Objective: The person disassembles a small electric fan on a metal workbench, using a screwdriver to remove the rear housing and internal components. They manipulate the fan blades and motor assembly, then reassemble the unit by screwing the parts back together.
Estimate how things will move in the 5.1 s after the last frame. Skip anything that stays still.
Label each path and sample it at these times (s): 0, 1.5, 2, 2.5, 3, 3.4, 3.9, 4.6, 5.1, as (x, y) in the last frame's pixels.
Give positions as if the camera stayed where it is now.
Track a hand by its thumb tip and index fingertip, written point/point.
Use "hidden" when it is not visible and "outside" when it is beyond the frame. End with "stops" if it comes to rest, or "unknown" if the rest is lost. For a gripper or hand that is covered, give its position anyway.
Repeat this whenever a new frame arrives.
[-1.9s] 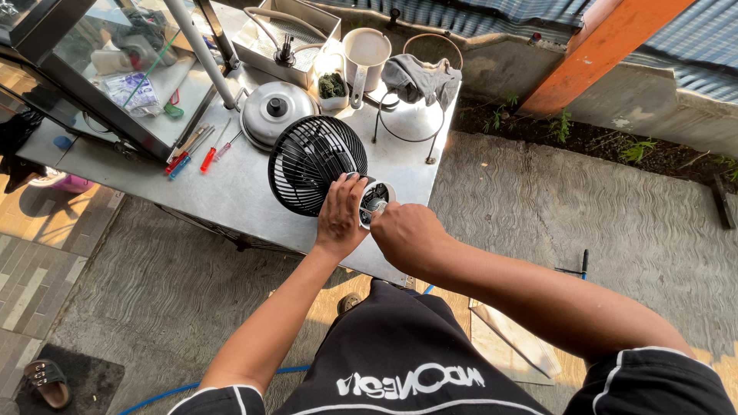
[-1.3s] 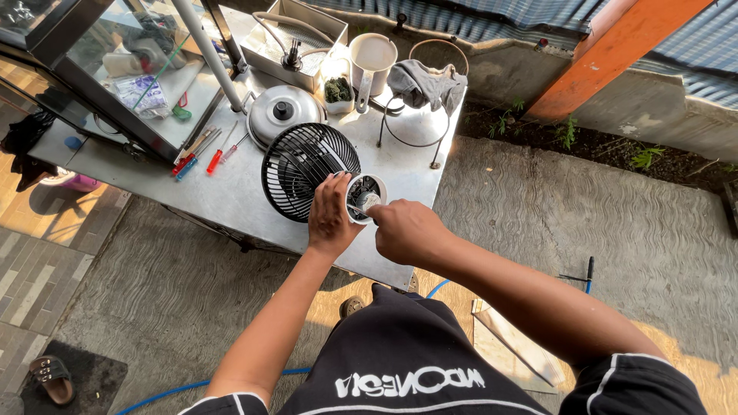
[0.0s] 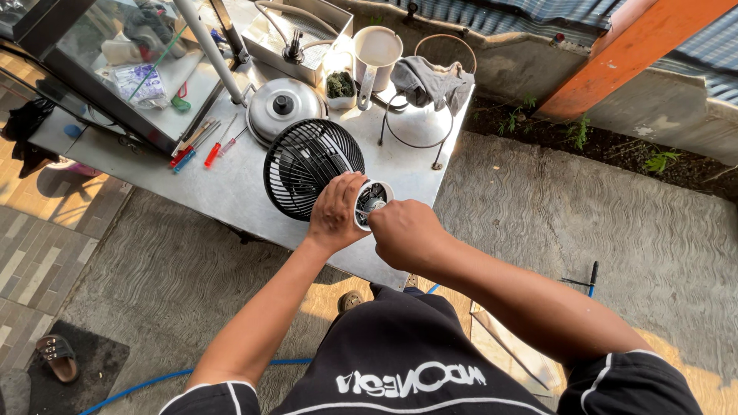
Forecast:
small black and white electric fan: (325, 175) (321, 178) (316, 180) (306, 161) stops
screwdriver with dark blue-black handle: (376, 207) (389, 187) stops
left hand: (377, 220)/(362, 178) (364, 221)/(323, 180) (363, 226)/(310, 193) (292, 245)/(288, 239) (195, 294)/(196, 291) (156, 307)/(156, 303) (100, 247)/(102, 250) (1, 77)/outside (28, 15)/outside
right hand: (391, 238)/(391, 236) (401, 202)/(391, 182) (382, 200)/(383, 196) (347, 255)/(321, 257) (251, 273)/(222, 271) (213, 262)/(171, 262) (130, 207)/(168, 201) (45, 56)/(58, 64) (79, 21)/(63, 4)

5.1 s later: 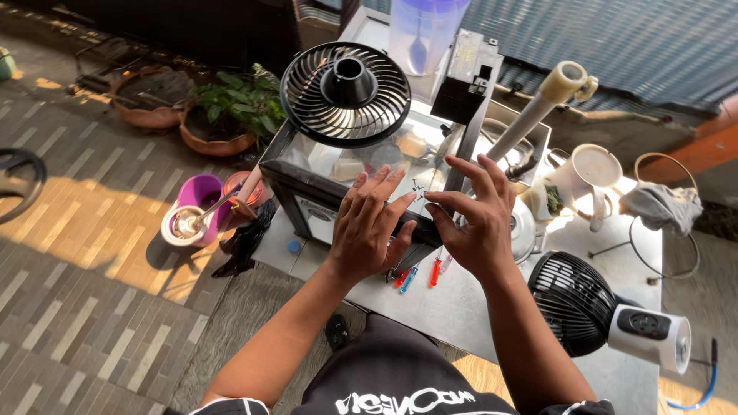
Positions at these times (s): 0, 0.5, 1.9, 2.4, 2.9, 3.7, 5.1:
screwdriver with dark blue-black handle: (663, 324) (663, 324) (663, 324) (663, 324) (663, 324) (663, 324) (638, 292)
left hand: (411, 220)/(412, 193) (414, 218)/(414, 196) (415, 257)/(411, 253) (482, 297)/(486, 307) (564, 372)/(570, 381) (709, 346)/(694, 345) (621, 363)/(617, 364)
right hand: (430, 210)/(427, 200) (428, 203)/(430, 199) (460, 238)/(452, 226) (538, 308)/(524, 275) outside/(590, 386) (708, 400)/(718, 388) (650, 283)/(647, 276)

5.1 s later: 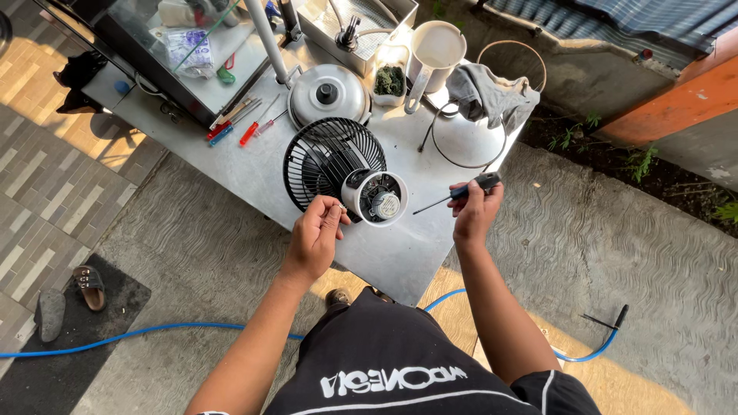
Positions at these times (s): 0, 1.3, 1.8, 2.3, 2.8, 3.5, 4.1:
small black and white electric fan: (343, 172) (343, 172) (343, 172) (343, 172) (344, 194) (337, 203) (335, 202)
screwdriver with dark blue-black handle: (465, 191) (423, 260) (430, 259) (451, 257) (438, 255) (441, 255) (445, 249)
tiny screw: (345, 210) (344, 272) (354, 262) (391, 242) hidden hidden hidden
left hand: (338, 207)/(343, 213) (345, 279)/(342, 274) (355, 268)/(350, 263) (382, 252)/(350, 201) (394, 243)/(361, 187) (393, 234)/(359, 191) (392, 229)/(358, 188)
right hand: (474, 182)/(480, 177) (432, 251)/(455, 227) (430, 256)/(441, 232) (435, 254)/(453, 237) (419, 253)/(433, 240) (445, 261)/(450, 239) (449, 262)/(480, 244)

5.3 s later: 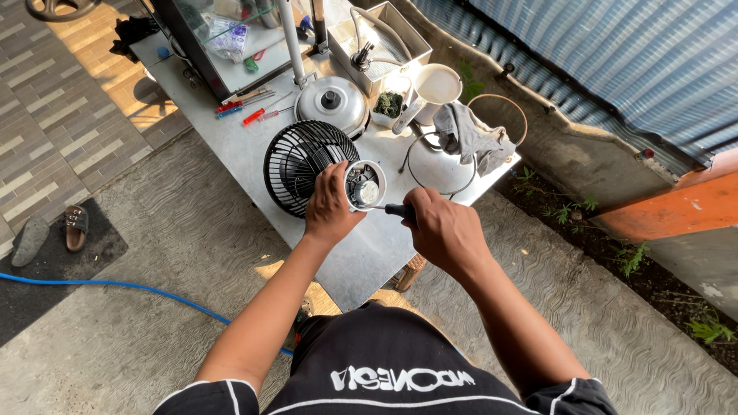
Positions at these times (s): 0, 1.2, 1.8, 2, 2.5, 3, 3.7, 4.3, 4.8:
screwdriver with dark blue-black handle: (393, 210) (404, 213) (404, 211) (402, 206) (401, 212) (393, 215) (392, 225) (396, 229) (404, 196)
left hand: (364, 210)/(343, 161) (371, 209)/(349, 161) (370, 212)/(350, 161) (370, 211)/(348, 161) (370, 214)/(352, 164) (376, 213)/(361, 165) (380, 219)/(369, 172) (369, 221)/(354, 174) (348, 219)/(327, 169)
right hand: (400, 216)/(415, 205) (399, 227)/(414, 191) (414, 216)/(420, 205) (403, 211)/(418, 207) (413, 222)/(409, 213) (418, 225)/(396, 205) (407, 237)/(389, 224) (399, 239)/(391, 227) (408, 214)/(409, 191)

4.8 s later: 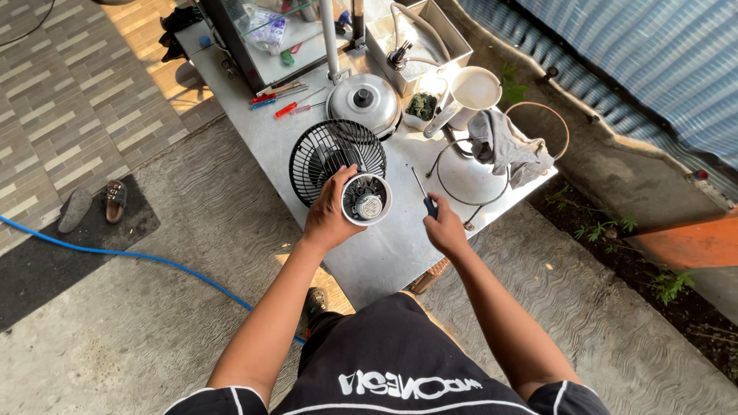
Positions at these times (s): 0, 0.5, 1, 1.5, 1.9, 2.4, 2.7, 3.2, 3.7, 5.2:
small black and white electric fan: (343, 174) (344, 179) (350, 185) (352, 184) (344, 159) (332, 141) (331, 141) (320, 143) (311, 160) (325, 163)
screwdriver with dark blue-black handle: (428, 201) (418, 202) (409, 189) stops
left hand: (369, 220)/(352, 169) (368, 228)/(352, 176) (360, 234)/(382, 196) (328, 206)/(296, 155) (311, 186)/(314, 169) (300, 182)/(314, 170) (282, 147)/(289, 138) (274, 151)/(280, 164) (269, 162)/(283, 174) (287, 180)/(289, 178)
right hand: (430, 219)/(433, 195) (418, 214)/(425, 199) (400, 192)/(388, 206) (400, 217)/(394, 203) (372, 220)/(385, 187) (352, 217)/(370, 187) (345, 223)/(366, 192) (328, 230)/(358, 176) (342, 231)/(359, 171) (339, 232)/(363, 183)

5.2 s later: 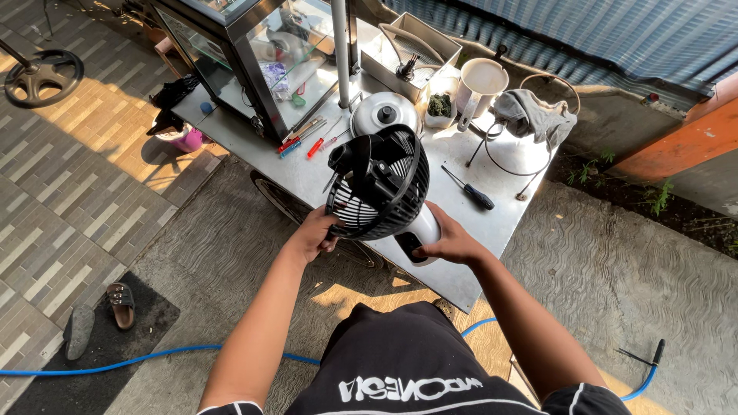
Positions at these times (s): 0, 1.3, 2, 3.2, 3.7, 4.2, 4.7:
small black and white electric fan: (384, 193) (381, 182) (389, 197) (409, 197) (413, 175) stops
left hand: (340, 221)/(340, 218) (347, 214)/(341, 205) (350, 216)/(337, 220) (405, 232)/(369, 227) (336, 210)/(335, 217) (234, 167)/(242, 170) (208, 103)/(212, 96)
right hand: (418, 254)/(418, 200) (410, 256)/(408, 209) (423, 196)/(405, 215) (447, 221)/(456, 210) (401, 187)/(403, 176) (314, 147)/(300, 136) (286, 52)/(272, 43)

